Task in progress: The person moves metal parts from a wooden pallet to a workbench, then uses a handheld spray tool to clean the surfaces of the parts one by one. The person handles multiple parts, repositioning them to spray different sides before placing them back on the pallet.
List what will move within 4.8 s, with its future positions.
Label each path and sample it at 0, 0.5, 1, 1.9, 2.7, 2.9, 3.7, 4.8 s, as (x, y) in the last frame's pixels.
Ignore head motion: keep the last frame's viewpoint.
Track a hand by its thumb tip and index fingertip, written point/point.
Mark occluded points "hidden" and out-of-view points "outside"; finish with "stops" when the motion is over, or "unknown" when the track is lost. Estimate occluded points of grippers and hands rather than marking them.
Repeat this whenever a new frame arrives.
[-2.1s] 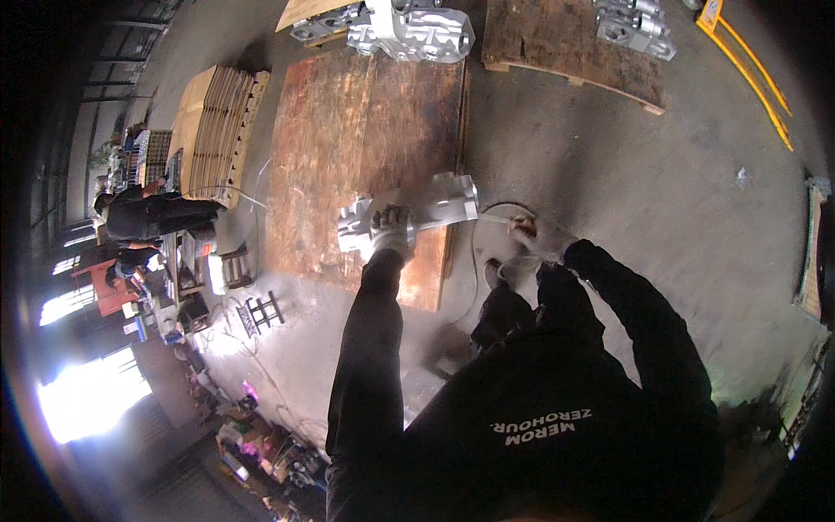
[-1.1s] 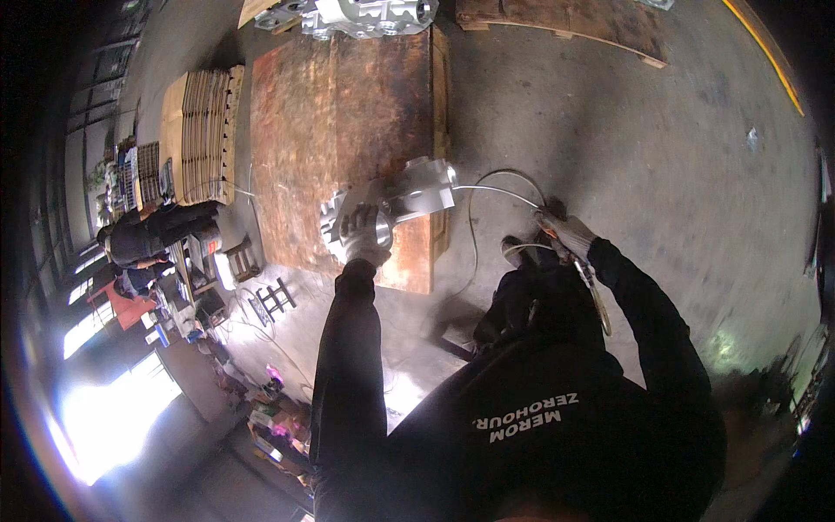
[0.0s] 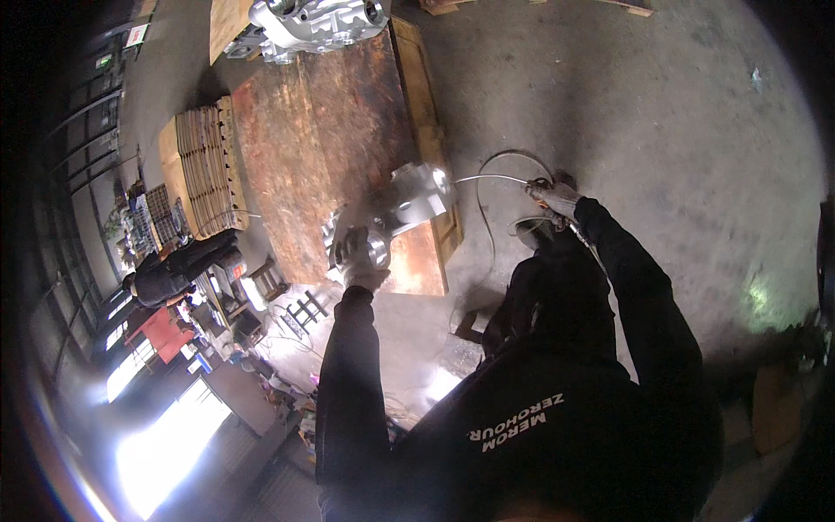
air blow gun with long nozzle: (540, 189) (530, 181) (533, 180) (553, 200) (556, 243) (528, 262) (497, 251) (509, 256)
left hand: (388, 269)/(363, 226) (390, 271)/(364, 226) (390, 270)/(364, 226) (353, 238)/(330, 231) (346, 221)/(347, 223) (350, 222)/(351, 239) (356, 235)/(321, 236) (352, 237)/(333, 233)
right hand: (526, 191)/(543, 207) (522, 187)/(523, 186) (526, 187)/(530, 184) (542, 200)/(547, 199) (557, 236)/(557, 248) (521, 260)/(525, 259) (490, 249)/(502, 251) (498, 262)/(504, 271)

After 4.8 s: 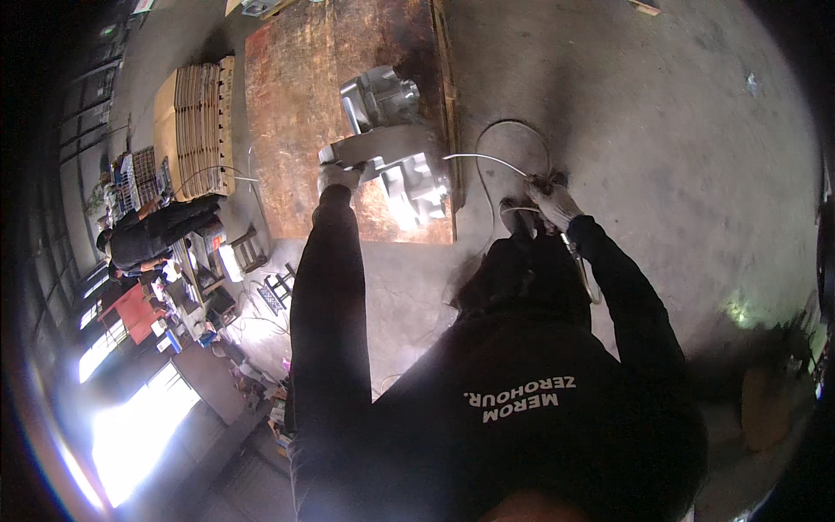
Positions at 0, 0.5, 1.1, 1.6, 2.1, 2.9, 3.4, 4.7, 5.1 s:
air blow gun with long nozzle: (539, 184) (528, 192) (513, 198) (541, 190) (546, 200) (539, 183) (526, 131) (494, 92) (511, 82)
left hand: (363, 163)/(341, 161) (359, 159)/(328, 155) (368, 163)/(347, 150) (359, 156)/(335, 146) (372, 158)/(350, 137) (365, 152)/(333, 139) (370, 167)/(323, 159) stops
right hand: (529, 188)/(531, 202) (521, 199)/(522, 194) (509, 204)/(518, 199) (533, 199)/(535, 197) (542, 210)/(542, 211) (529, 187)/(532, 190) (514, 130)/(526, 154) (488, 92)/(492, 94) (496, 87)/(500, 98)

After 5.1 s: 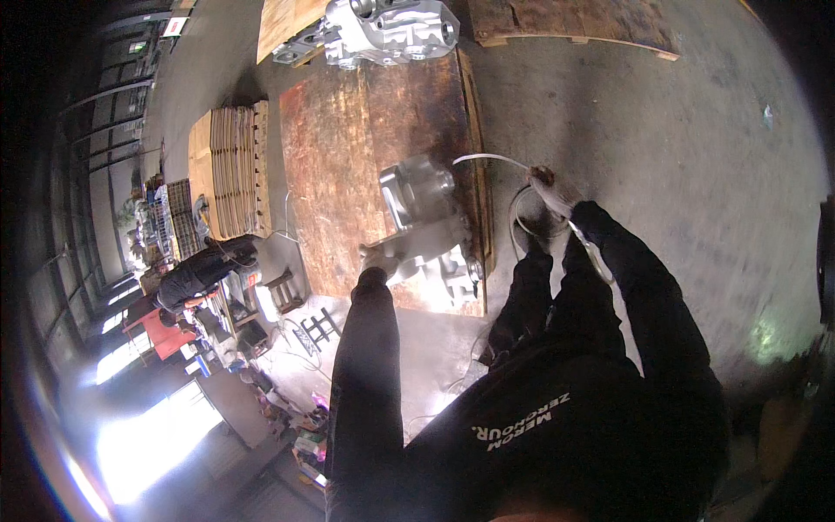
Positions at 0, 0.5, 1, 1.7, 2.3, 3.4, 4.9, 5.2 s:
silver cast metal housing: (427, 236) (431, 232) (428, 235) (430, 235) (447, 236) stops
air blow gun with long nozzle: (540, 176) (546, 188) (538, 164) (594, 204) (572, 233) (535, 276) (528, 284) (526, 276)
left hand: (408, 256)/(363, 240) (408, 245)/(367, 234) (400, 292)/(390, 277) (407, 258)/(411, 251) (382, 220)/(384, 221) (418, 250)/(406, 198) stops
right hand: (525, 185)/(529, 190) (540, 190)/(542, 187) (530, 186)/(539, 176) (580, 213)/(587, 226) (563, 251)/(565, 250) (526, 275)/(525, 283) (522, 282)/(529, 301) (520, 278)/(523, 294)

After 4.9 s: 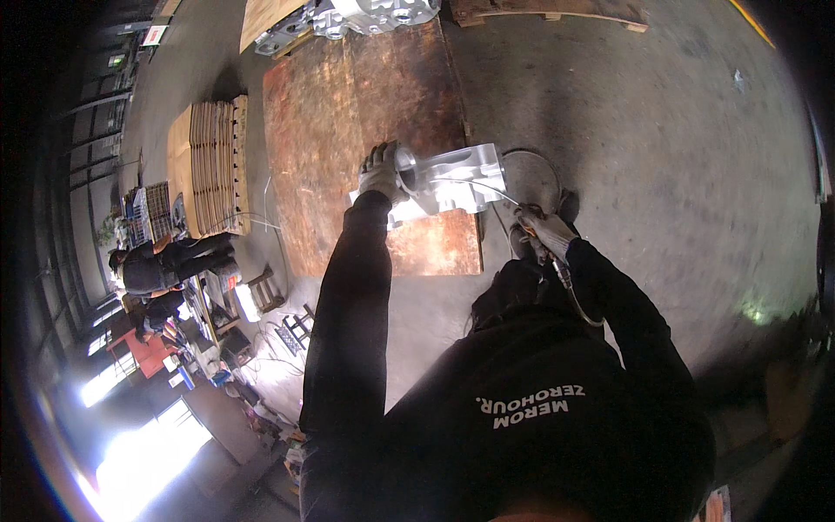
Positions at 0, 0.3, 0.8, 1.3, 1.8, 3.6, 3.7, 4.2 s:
air blow gun with long nozzle: (528, 215) (524, 211) (533, 218) (528, 224) (547, 216) (506, 169) (507, 170) (520, 193)
right hand: (522, 213)/(531, 234) (518, 213)/(522, 232) (523, 222)/(527, 231) (516, 227)/(522, 246) (532, 227)/(535, 226) (496, 164)/(503, 181) (497, 161)/(503, 179) (508, 192)/(515, 206)

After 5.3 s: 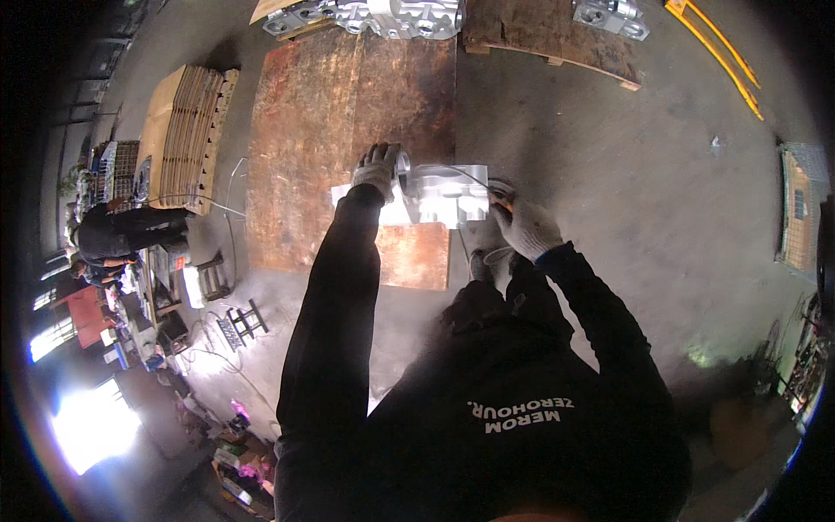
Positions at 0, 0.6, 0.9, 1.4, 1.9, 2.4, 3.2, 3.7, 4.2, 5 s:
silver cast metal housing: (416, 194) (415, 194) (418, 194) (422, 195) (412, 199) (409, 198) (411, 197) (415, 199) (426, 191) (396, 178)
air blow gun with long nozzle: (501, 200) (568, 205) (570, 213) (586, 234) (571, 236) (578, 239) (564, 228) (554, 231) (580, 244) (602, 229)
left hand: (387, 187)/(397, 145) (393, 188)/(400, 136) (395, 189)/(400, 136) (399, 190)/(380, 146) (386, 199)/(365, 154) (379, 199)/(360, 155) (382, 203)/(365, 157) (390, 200)/(382, 153) (403, 167)/(389, 147) (384, 137)/(377, 153)
right hand: (498, 208)/(504, 198) (563, 211)/(575, 204) (559, 219)/(562, 207) (582, 237)/(583, 240) (567, 233)/(569, 253) (572, 236)/(573, 252) (559, 224)/(557, 242) (549, 231)/(545, 233) (576, 246)/(571, 245) (594, 235)/(599, 229)

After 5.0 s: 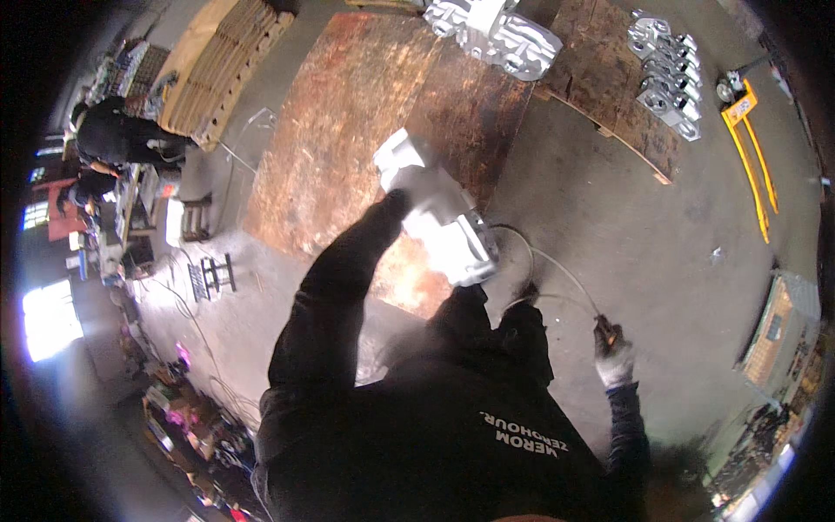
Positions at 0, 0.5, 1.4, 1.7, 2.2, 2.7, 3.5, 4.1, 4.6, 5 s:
silver cast metal housing: (436, 211) (392, 207) (399, 218) (401, 247) (401, 239) stops
air blow gun with long nozzle: (605, 330) (470, 154) (413, 153) (418, 163) (455, 283) (424, 284) (420, 301) (452, 336) (506, 375) (470, 373)
left hand: (442, 170)/(425, 178) (366, 173)/(348, 170) (441, 275)/(433, 261) (431, 303)/(419, 286) (455, 412)/(446, 403) (441, 425)/(425, 419) (368, 388)/(365, 380) (374, 387)/(374, 381) (353, 384)/(353, 375) (374, 332)/(373, 321)
right hand: (598, 334)/(603, 329) (466, 165)/(486, 142) (415, 163)/(421, 144) (420, 177)/(426, 155) (462, 292)/(462, 269) (429, 290)/(429, 277) (424, 305)/(429, 296) (451, 343)/(462, 322) (495, 374)/(497, 373) (463, 374)/(461, 380)

